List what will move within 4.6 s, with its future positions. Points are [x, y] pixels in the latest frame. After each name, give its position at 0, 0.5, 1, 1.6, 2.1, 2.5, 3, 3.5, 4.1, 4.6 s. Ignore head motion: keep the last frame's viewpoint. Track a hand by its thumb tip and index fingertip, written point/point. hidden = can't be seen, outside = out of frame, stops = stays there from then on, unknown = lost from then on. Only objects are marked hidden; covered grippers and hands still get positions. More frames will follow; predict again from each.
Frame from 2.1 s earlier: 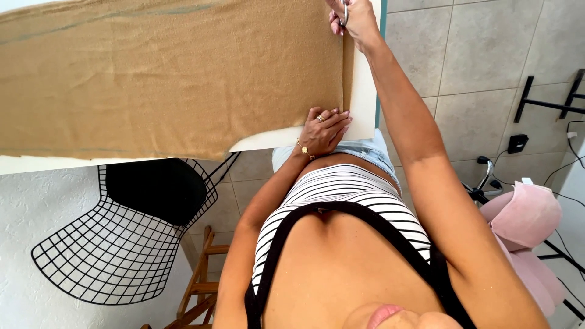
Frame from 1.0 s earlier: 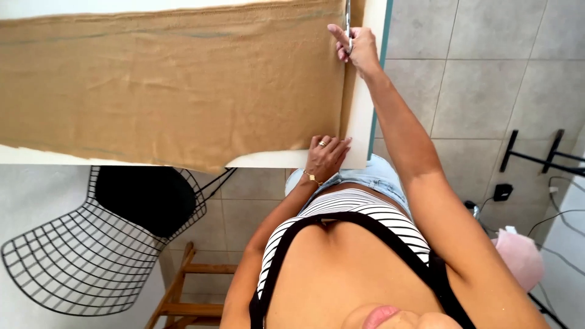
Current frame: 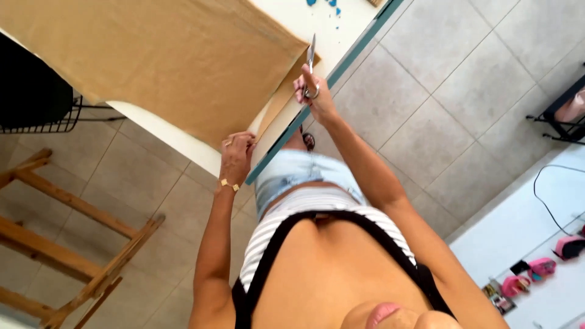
metal scissors: [311, 67] [330, 61] outside [349, 39] [334, 80] [325, 70] [327, 70] [326, 70] [330, 72] [326, 68]
tan fabric strip: [279, 99] [294, 91] outside outside hidden hidden hidden hidden hidden hidden
left hand: [255, 145]/[252, 146] [303, 90]/[301, 88] outside [247, 91]/[224, 90] [316, 88]/[311, 75] [319, 77]/[310, 62] [318, 78]/[314, 72] [321, 77]/[312, 69] [317, 80]/[309, 65] [323, 77]/[310, 66]
right hand: [303, 67]/[301, 89] [322, 89]/[323, 84] outside [358, 61]/[355, 53] [333, 97]/[345, 96] [321, 89]/[342, 89] [321, 89]/[343, 87] [322, 88]/[344, 83] stops

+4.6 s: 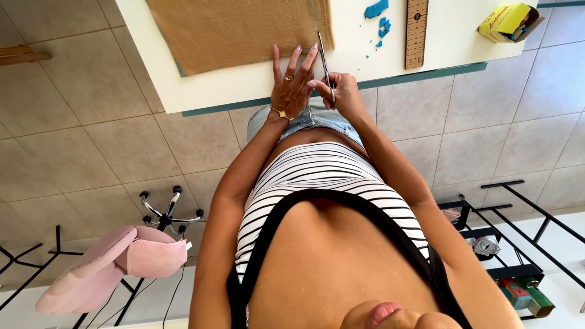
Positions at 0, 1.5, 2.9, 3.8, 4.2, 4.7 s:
metal scissors: [325, 68] [321, 36] [317, 17] [313, 3] outside outside
left hand: [317, 72]/[315, 51] [308, 74]/[318, 55] [328, 75]/[327, 48] stops
right hand: [308, 80]/[329, 93] [302, 49]/[317, 67] [296, 29]/[315, 57] [290, 18]/[315, 41] [288, 6]/[313, 33] outside/[310, 22]

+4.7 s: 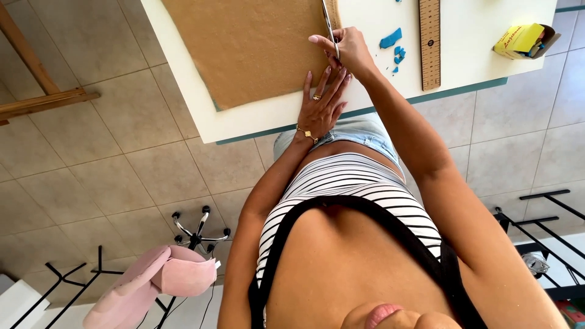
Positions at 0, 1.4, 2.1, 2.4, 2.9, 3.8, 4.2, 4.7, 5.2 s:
metal scissors: [329, 25] [324, 4] outside outside outside outside outside outside outside
left hand: [345, 99]/[349, 76] [339, 94]/[349, 77] [336, 76]/[347, 70] [332, 69]/[344, 60] [333, 70]/[346, 61] [328, 69]/[344, 58] [333, 72]/[346, 65] [327, 69]/[345, 59] [326, 69]/[345, 59]
right hand: [308, 37]/[330, 58] [305, 17]/[324, 40] [303, 9]/[319, 32] [301, 2]/[311, 24] outside/[311, 19] outside outside outside outside

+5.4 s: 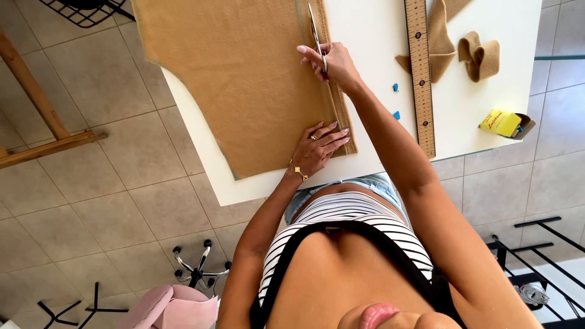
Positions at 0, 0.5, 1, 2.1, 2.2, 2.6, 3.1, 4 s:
metal scissors: [316, 37] [315, 34] [314, 29] [307, 13] [307, 14] [306, 4] outside outside
right hand: [298, 48]/[306, 66] [296, 45]/[305, 62] [294, 40]/[306, 58] [285, 23]/[302, 43] [285, 21]/[301, 42] [283, 13]/[298, 33] [284, 0]/[294, 25] outside/[293, 12]

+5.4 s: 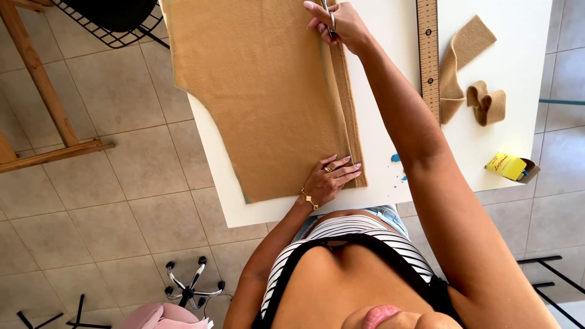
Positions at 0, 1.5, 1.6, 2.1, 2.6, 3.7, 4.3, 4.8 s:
metal scissors: [327, 12] [330, 22] [329, 20] [328, 15] [328, 9] outside outside outside
left hand: [342, 173]/[361, 171] [353, 147]/[360, 125] stops
right hand: [305, 6]/[311, 30] [309, 31]/[321, 51] [309, 28]/[319, 48] [309, 24]/[318, 43] [305, 15]/[317, 35] outside/[313, 13] outside/[313, 9] outside

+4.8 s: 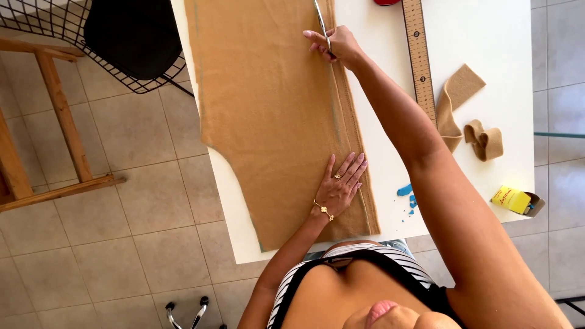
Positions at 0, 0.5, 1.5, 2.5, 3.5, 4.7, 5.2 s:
metal scissors: [323, 26] [320, 18] [319, 7] [318, 3] outside stops
right hand: [303, 33]/[315, 52] [300, 23]/[309, 45] [300, 9]/[306, 33] [297, 0]/[305, 23] outside/[302, 11] outside/[299, 1] outside

